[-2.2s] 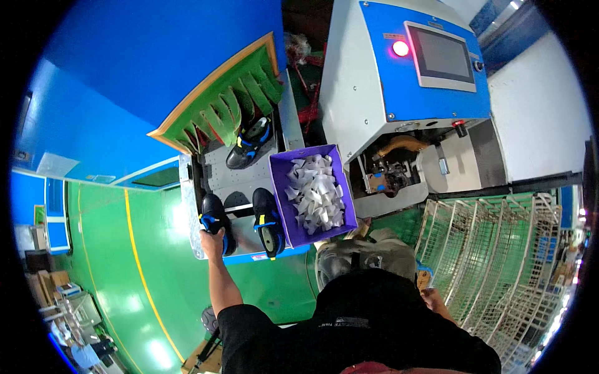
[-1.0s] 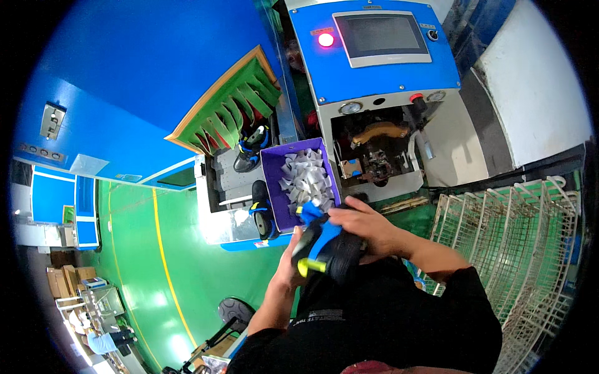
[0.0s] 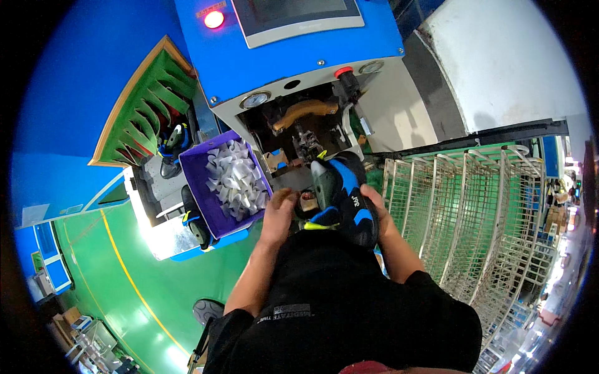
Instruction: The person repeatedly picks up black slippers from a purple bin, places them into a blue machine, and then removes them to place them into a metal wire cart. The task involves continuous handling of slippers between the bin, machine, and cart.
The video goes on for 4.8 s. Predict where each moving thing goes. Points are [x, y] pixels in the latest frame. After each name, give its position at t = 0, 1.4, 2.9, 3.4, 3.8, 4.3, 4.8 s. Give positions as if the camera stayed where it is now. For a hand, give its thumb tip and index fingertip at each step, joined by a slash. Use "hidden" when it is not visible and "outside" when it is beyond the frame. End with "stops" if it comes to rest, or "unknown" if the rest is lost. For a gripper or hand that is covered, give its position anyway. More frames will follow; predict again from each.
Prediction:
black and blue shoe: [348, 198] [313, 132] [338, 205] [163, 243] [163, 227] stops
black and blue shoe: [196, 220] [196, 220] [196, 220] [196, 220] [196, 220] [176, 241] [311, 197]
dark green shoe last: [321, 182] hidden [510, 169] hidden hidden hidden hidden
left hand: [292, 193]/[294, 194] [241, 189]/[237, 187] [320, 205]/[310, 202] [173, 261]/[174, 264] [213, 230]/[193, 228] [182, 263]/[187, 255] [298, 229]/[278, 206]
right hand: [361, 185]/[341, 181] [308, 147]/[325, 111] [510, 164]/[506, 169] [459, 175]/[455, 169] [332, 208]/[330, 192] [248, 239]/[221, 225] [320, 215]/[301, 162]

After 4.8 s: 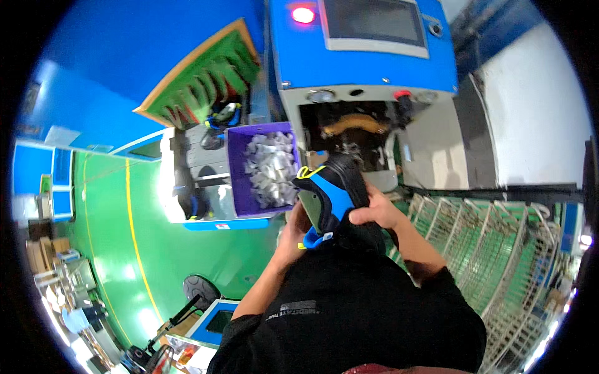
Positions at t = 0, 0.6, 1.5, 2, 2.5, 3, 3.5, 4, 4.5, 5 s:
black and blue shoe: [189, 198] [189, 198] [189, 198] [189, 198] [189, 198] [189, 198] [189, 198] [178, 220] [218, 367] outside
black and blue shoe: [344, 201] [378, 198] [366, 157] [363, 213] [338, 224] [365, 228] [217, 193] [194, 204] [226, 352] hidden
dark green shoe last: [313, 206] [357, 178] [363, 167] [366, 161] [381, 189] [523, 264] hidden hidden hidden hidden
left hand: [323, 228]/[311, 202] [333, 224]/[332, 236] [305, 197]/[307, 205] [346, 192]/[361, 215] [326, 205]/[329, 213] [346, 215]/[339, 211] [190, 224]/[199, 215] [207, 219]/[201, 223] [241, 360]/[240, 364] [215, 222]/[207, 217]
right hand: [349, 219]/[344, 167] [383, 194]/[389, 171] [360, 158]/[372, 130] [361, 239]/[363, 211] [379, 213]/[392, 185] [520, 264]/[519, 265] [490, 251]/[493, 248] [391, 202]/[390, 188] [347, 185]/[338, 174] [334, 75]/[329, 50]

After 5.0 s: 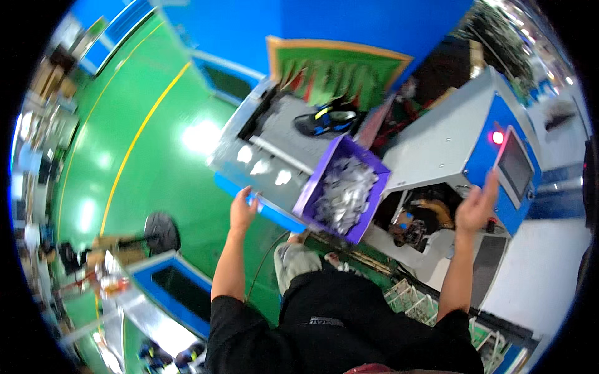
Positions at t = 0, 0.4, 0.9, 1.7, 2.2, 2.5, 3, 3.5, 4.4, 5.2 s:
black and blue shoe: [325, 122] [327, 123] [325, 170] [413, 292] [439, 264] [433, 238] [434, 233] [399, 284] [387, 287] [246, 162]
dark green shoe last: hidden hidden hidden [383, 275] [416, 243] [416, 244] [417, 245] [417, 246] outside hidden
small white plastic piece: hidden hidden hidden [393, 259] [395, 244] [365, 237] hidden hidden hidden hidden
left hand: [255, 200]/[250, 188] [325, 135]/[318, 118] [314, 186]/[310, 169] [398, 262]/[389, 268] [392, 251]/[388, 243] [365, 241]/[354, 238] [352, 213]/[345, 209] [398, 260]/[391, 280] [393, 269]/[382, 261] [253, 183]/[245, 178]
right hand: [480, 187]/[491, 172] [464, 198]/[483, 186] [391, 225]/[429, 198] [413, 288]/[408, 268] [435, 263]/[448, 243] [417, 242]/[443, 221] [419, 234]/[447, 222] [381, 302]/[403, 279] outside [466, 223]/[478, 209]

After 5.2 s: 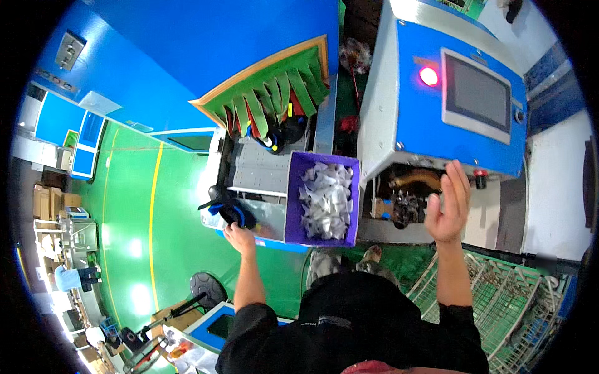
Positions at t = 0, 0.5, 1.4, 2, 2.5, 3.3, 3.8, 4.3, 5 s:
black and blue shoe: [270, 138] [267, 138] [410, 255] [438, 266] [433, 224] [427, 205] [405, 290] [385, 266] [336, 253]
dark green shoe last: hidden hidden [374, 246] [419, 242] hidden hidden [419, 224] [491, 301] [511, 333]
left hand: [244, 225]/[236, 223] [271, 144]/[260, 147] [320, 227]/[300, 214] [396, 281]/[388, 289] [381, 229]/[380, 239] [380, 237]/[380, 243] [398, 263]/[395, 280] [369, 232]/[362, 240] [289, 240]/[289, 229]
right hand: [437, 191]/[444, 171] [410, 171]/[427, 150] [406, 258]/[415, 207] [440, 248]/[427, 238] [422, 209]/[444, 187] [417, 205]/[440, 181] [424, 275]/[442, 259] [472, 323]/[489, 311] [509, 337]/[512, 336]

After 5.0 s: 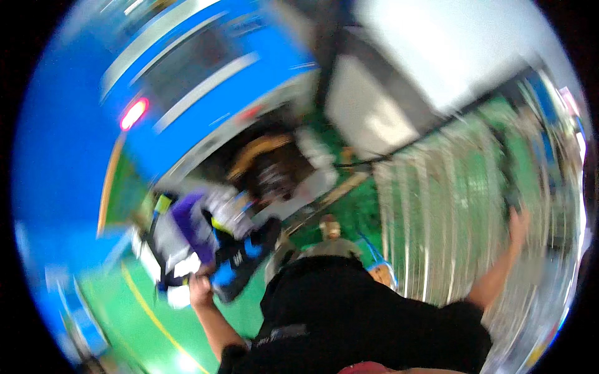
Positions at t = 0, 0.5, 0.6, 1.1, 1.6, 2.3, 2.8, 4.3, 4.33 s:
black and blue shoe: hidden [170, 278] [172, 282] outside hidden hidden hidden hidden hidden
black and blue shoe: [243, 260] [180, 261] [181, 264] [261, 373] hidden hidden hidden hidden hidden
black and blue shoe: [179, 189] [179, 189] [179, 189] [179, 189] [179, 189] [175, 210] [186, 241] [282, 178] [284, 176]
left hand: [207, 273]/[207, 264] [196, 269]/[193, 273] [197, 277]/[193, 280] outside [216, 293]/[209, 293] [183, 215]/[176, 213] [206, 246]/[188, 251] [267, 233]/[269, 230] [266, 232]/[267, 230]
right hand: [512, 207]/[516, 202] [371, 181]/[368, 165] [349, 184]/[345, 170] [288, 189]/[276, 180] [197, 137]/[178, 122] [207, 157]/[200, 128] [203, 247]/[192, 200] [280, 182]/[286, 141] [281, 181]/[285, 141]

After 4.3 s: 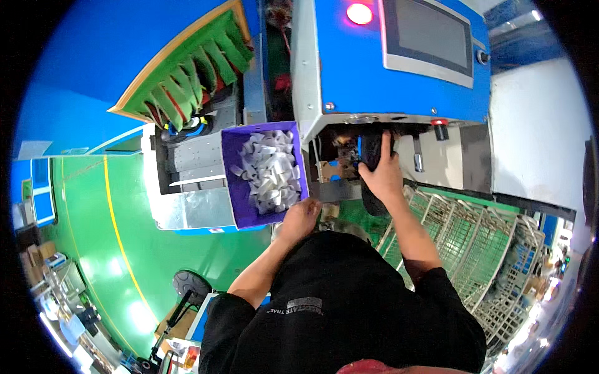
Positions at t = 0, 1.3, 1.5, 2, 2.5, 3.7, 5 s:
black and blue shoe: [375, 168] [327, 236] [351, 240] [386, 241] [359, 239] [166, 209] [166, 209]
black and blue shoe: [190, 127] [190, 127] [190, 127] hidden hidden [186, 134] [389, 238]
dark green shoe last: hidden [388, 203] [433, 252] [456, 320] [475, 298] hidden [492, 310]
left hand: [316, 208]/[315, 205] [322, 222]/[317, 225] [352, 234]/[337, 226] [391, 243]/[382, 232] [360, 228]/[355, 219] [190, 143]/[186, 131] [358, 213]/[358, 216]
right hand: [360, 168]/[387, 135] [397, 223]/[379, 210] [435, 264]/[431, 272] [458, 337]/[469, 327] [485, 302]/[481, 304] [363, 138]/[385, 105] [389, 234]/[384, 203]

